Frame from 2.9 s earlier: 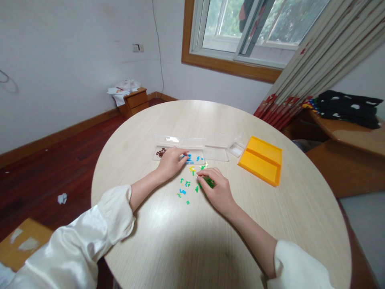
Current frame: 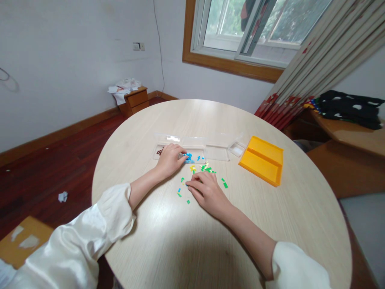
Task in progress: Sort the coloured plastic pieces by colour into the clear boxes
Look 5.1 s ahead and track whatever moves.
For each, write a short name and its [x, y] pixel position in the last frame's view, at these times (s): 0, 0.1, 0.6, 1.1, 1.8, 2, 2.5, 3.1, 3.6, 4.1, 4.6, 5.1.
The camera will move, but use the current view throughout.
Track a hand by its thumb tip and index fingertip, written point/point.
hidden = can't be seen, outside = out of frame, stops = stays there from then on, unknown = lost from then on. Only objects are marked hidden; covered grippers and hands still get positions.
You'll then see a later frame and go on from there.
small blue plastic piece: [179, 190] [179, 190] [179, 190] [179, 189] [181, 189] [180, 189] [185, 182] hidden hidden hidden hidden hidden
small blue plastic piece: [187, 185] [187, 185] [187, 185] [188, 185] [191, 184] [191, 184] [194, 178] stops
left hand: [187, 156]/[186, 156] [187, 156]/[186, 155] [189, 175]/[189, 177] [178, 189]/[181, 194] [179, 190]/[183, 193] [179, 189]/[181, 193] [185, 182]/[185, 185] [192, 176]/[192, 176] [194, 178]/[193, 176] [196, 178]/[193, 175] [196, 179]/[194, 176] [196, 182]/[195, 177]
right hand: [190, 187]/[186, 186] [189, 187]/[186, 186] [188, 187]/[188, 189] [190, 185]/[188, 183] [192, 183]/[190, 185] [193, 182]/[191, 185] [197, 180]/[193, 180] [201, 177]/[197, 176] [198, 178]/[194, 178] stops

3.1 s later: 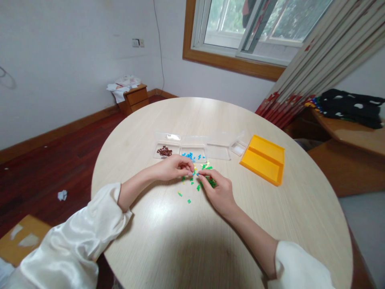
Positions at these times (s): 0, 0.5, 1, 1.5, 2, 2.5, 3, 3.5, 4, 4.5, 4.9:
small blue plastic piece: [197, 173] [196, 176] [195, 176] [196, 176] [196, 176] [196, 176] [196, 177] [196, 178] [184, 151] [186, 155] hidden
left hand: [192, 175]/[193, 175] [194, 177]/[194, 175] [197, 177]/[193, 175] [196, 178]/[194, 175] [197, 181]/[196, 177] [197, 179]/[197, 177] [198, 178]/[196, 180] [197, 180]/[196, 180] [185, 155]/[185, 156] [186, 157]/[189, 155] [186, 161]/[188, 163]
right hand: [201, 176]/[197, 175] [198, 177]/[194, 178] [196, 179]/[193, 178] [197, 178]/[194, 177] [197, 178]/[194, 178] [198, 178]/[195, 177] [198, 178]/[195, 178] [197, 179]/[194, 178] [204, 174]/[199, 169] [208, 172]/[202, 169] [212, 174]/[202, 173]

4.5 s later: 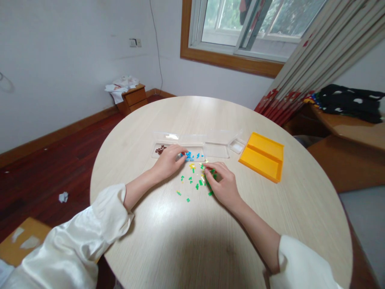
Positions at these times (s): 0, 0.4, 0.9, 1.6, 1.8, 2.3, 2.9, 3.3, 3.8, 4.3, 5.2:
clear box of brown pieces: [163, 149] [163, 149] [162, 148] [155, 146] stops
clear box of blue pieces: [191, 153] [191, 153] [190, 151] [182, 145] stops
small green plastic piece: hidden hidden hidden [223, 177] [223, 177] [220, 178] [222, 171] [214, 169] [206, 172] [208, 172] [209, 174]
left hand: [185, 156]/[188, 154] [185, 161]/[187, 162] [177, 156]/[183, 157] [170, 151]/[175, 151] [171, 151]/[176, 151] [174, 152]/[179, 152] [175, 153]/[181, 153] [200, 169]/[202, 168] [205, 174]/[206, 174] [208, 176]/[202, 176] [209, 178]/[203, 173]
right hand: [207, 171]/[201, 167] [211, 172]/[202, 172] [226, 168]/[216, 166] [230, 174]/[226, 173] [224, 183]/[223, 176] [224, 178]/[221, 181] [225, 170]/[224, 173] [216, 170]/[214, 172] [208, 175]/[205, 175] [211, 174]/[207, 173] [211, 174]/[210, 173]

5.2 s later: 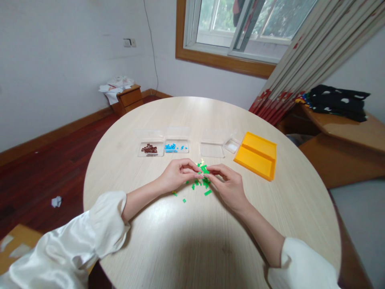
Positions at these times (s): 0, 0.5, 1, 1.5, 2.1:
right hand: [206, 174]/[205, 172] [206, 174]/[205, 174] [206, 175]/[202, 174] [205, 177]/[199, 176] [201, 180]/[198, 177]

